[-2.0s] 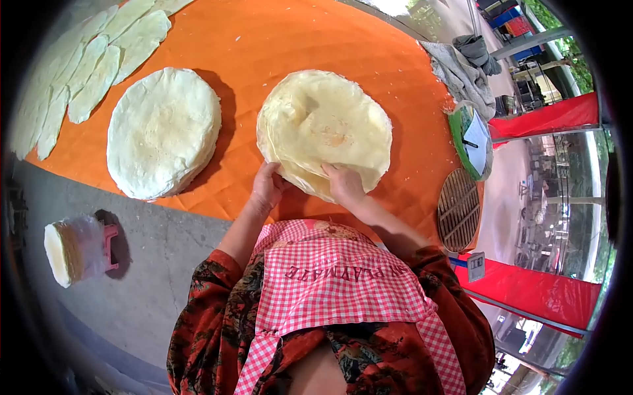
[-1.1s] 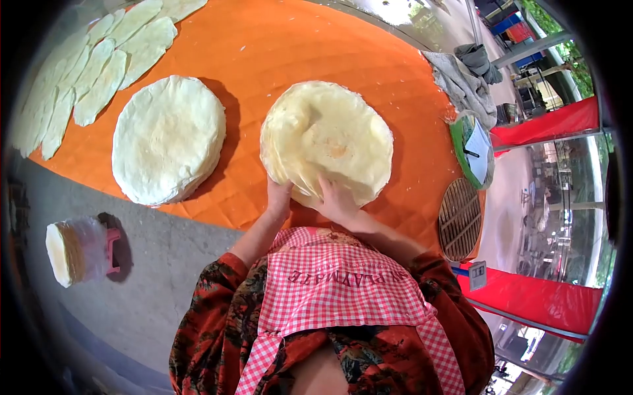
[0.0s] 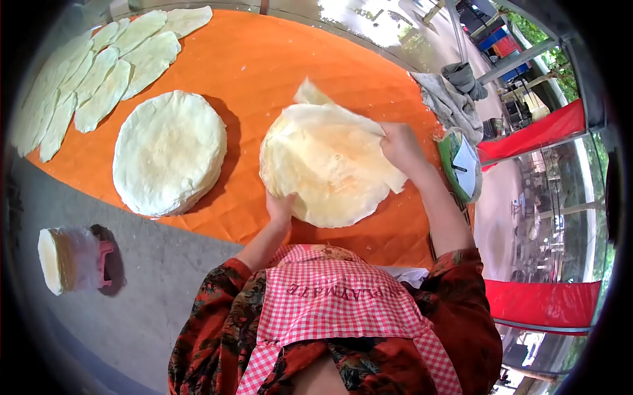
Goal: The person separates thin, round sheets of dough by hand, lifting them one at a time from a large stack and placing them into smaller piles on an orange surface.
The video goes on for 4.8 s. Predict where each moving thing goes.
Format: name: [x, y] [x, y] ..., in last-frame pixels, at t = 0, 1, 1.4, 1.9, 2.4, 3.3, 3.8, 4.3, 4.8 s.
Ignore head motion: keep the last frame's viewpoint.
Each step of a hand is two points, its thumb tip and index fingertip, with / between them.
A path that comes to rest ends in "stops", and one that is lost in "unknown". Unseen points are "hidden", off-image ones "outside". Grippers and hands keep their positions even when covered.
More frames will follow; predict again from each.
bunch of thin round dough sheets: [334, 158] [329, 160] [323, 159] [323, 159] [364, 111] [320, 157] [375, 102] [316, 150] [334, 131]
left hand: [296, 193]/[277, 179] [273, 188]/[282, 185] [290, 193]/[285, 180] [291, 187]/[286, 178] [270, 179]/[280, 179] [287, 181]/[286, 177] [285, 186]/[283, 181] [266, 177]/[270, 180] [263, 175]/[278, 179]
right hand: [386, 136]/[375, 126] [332, 192]/[323, 181] [317, 201]/[312, 186] [317, 208]/[313, 190] [395, 114]/[387, 109] [309, 201]/[312, 187] [411, 83]/[409, 79] [319, 179]/[315, 178] [352, 163]/[347, 156]

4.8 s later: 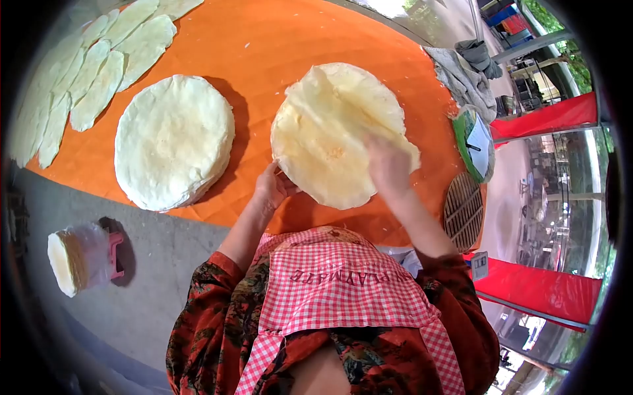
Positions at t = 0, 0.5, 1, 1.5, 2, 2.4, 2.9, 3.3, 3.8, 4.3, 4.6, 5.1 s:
bunch of thin round dough sheets: [354, 114] [337, 140] [335, 139] [335, 139] [424, 63] [336, 138] [332, 139] [345, 103] [330, 143] [334, 144] [338, 142] [162, 100]
left hand: [276, 159]/[292, 162] [294, 178]/[298, 168] [303, 184]/[302, 170] [305, 180]/[300, 169] [302, 180]/[298, 174] [296, 178]/[300, 176] [303, 175]/[311, 174] [302, 166]/[304, 161] [287, 168]/[285, 156] [286, 156]/[282, 149] [285, 153]/[281, 146] [89, 153]/[87, 140]
right hand: [373, 149]/[368, 141] [345, 175]/[341, 168] [325, 184]/[324, 171] [321, 181]/[322, 171] [453, 54]/[445, 43] [341, 172]/[338, 170] [317, 193]/[319, 176] [381, 91]/[366, 78] [385, 147]/[378, 142] [388, 159]/[384, 149] [391, 157]/[390, 138] [237, 58]/[247, 32]

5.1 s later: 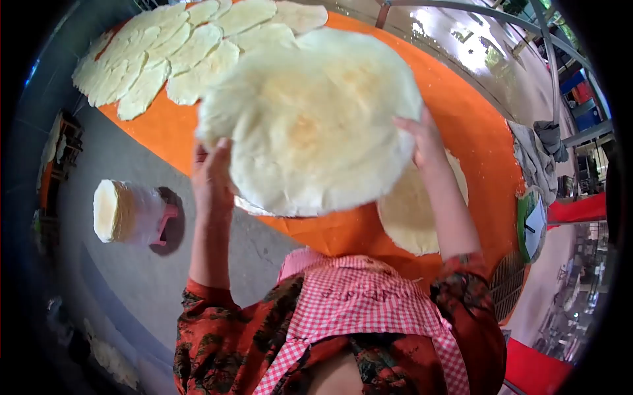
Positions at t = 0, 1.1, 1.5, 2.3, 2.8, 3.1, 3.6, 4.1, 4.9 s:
bunch of thin round dough sheets: [311, 122] [278, 149] stops
left hand: [225, 142]/[222, 127] [247, 195]/[243, 188] [209, 183]/[195, 181] [252, 139]/[244, 117] [279, 150]/[284, 148] [375, 202]/[371, 195] [392, 186]/[391, 189] [395, 183]/[400, 186] [406, 234]/[403, 209]
right hand: [397, 119]/[400, 92] [322, 114]/[323, 103] [337, 99]/[347, 89] [309, 151]/[319, 128] [382, 205]/[399, 188] [392, 220]/[405, 202] [404, 210]/[407, 199] [401, 209]/[406, 198] [408, 244]/[416, 221]

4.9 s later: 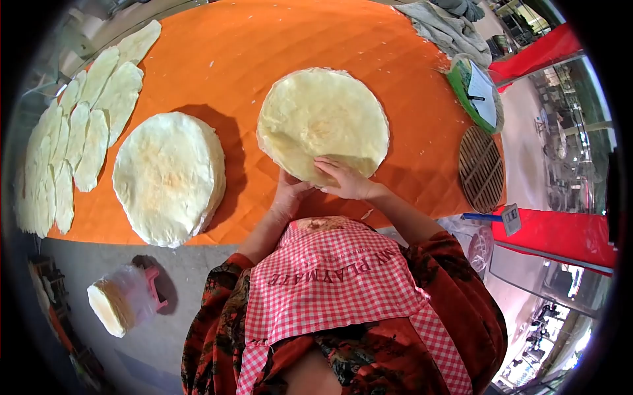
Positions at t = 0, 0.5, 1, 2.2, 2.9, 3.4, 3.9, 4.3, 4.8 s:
bunch of thin round dough sheets: [322, 127] [318, 130] [346, 40] [335, 74] [322, 124] [322, 124] [340, 49] [321, 125] [320, 123]
left hand: [310, 182]/[297, 158] [305, 176]/[291, 163] [284, 183]/[293, 171] [287, 171]/[295, 165] [316, 182]/[299, 165] [315, 171]/[297, 161] [291, 171]/[298, 164] [301, 177]/[299, 166] [304, 174]/[301, 165]
right hand: [323, 189]/[318, 161] [333, 138]/[333, 135] [347, 71]/[339, 73] [353, 55]/[354, 57] [330, 174]/[325, 160] [326, 168]/[323, 161] [352, 59]/[347, 59] [317, 162]/[315, 161] [302, 168]/[302, 158]

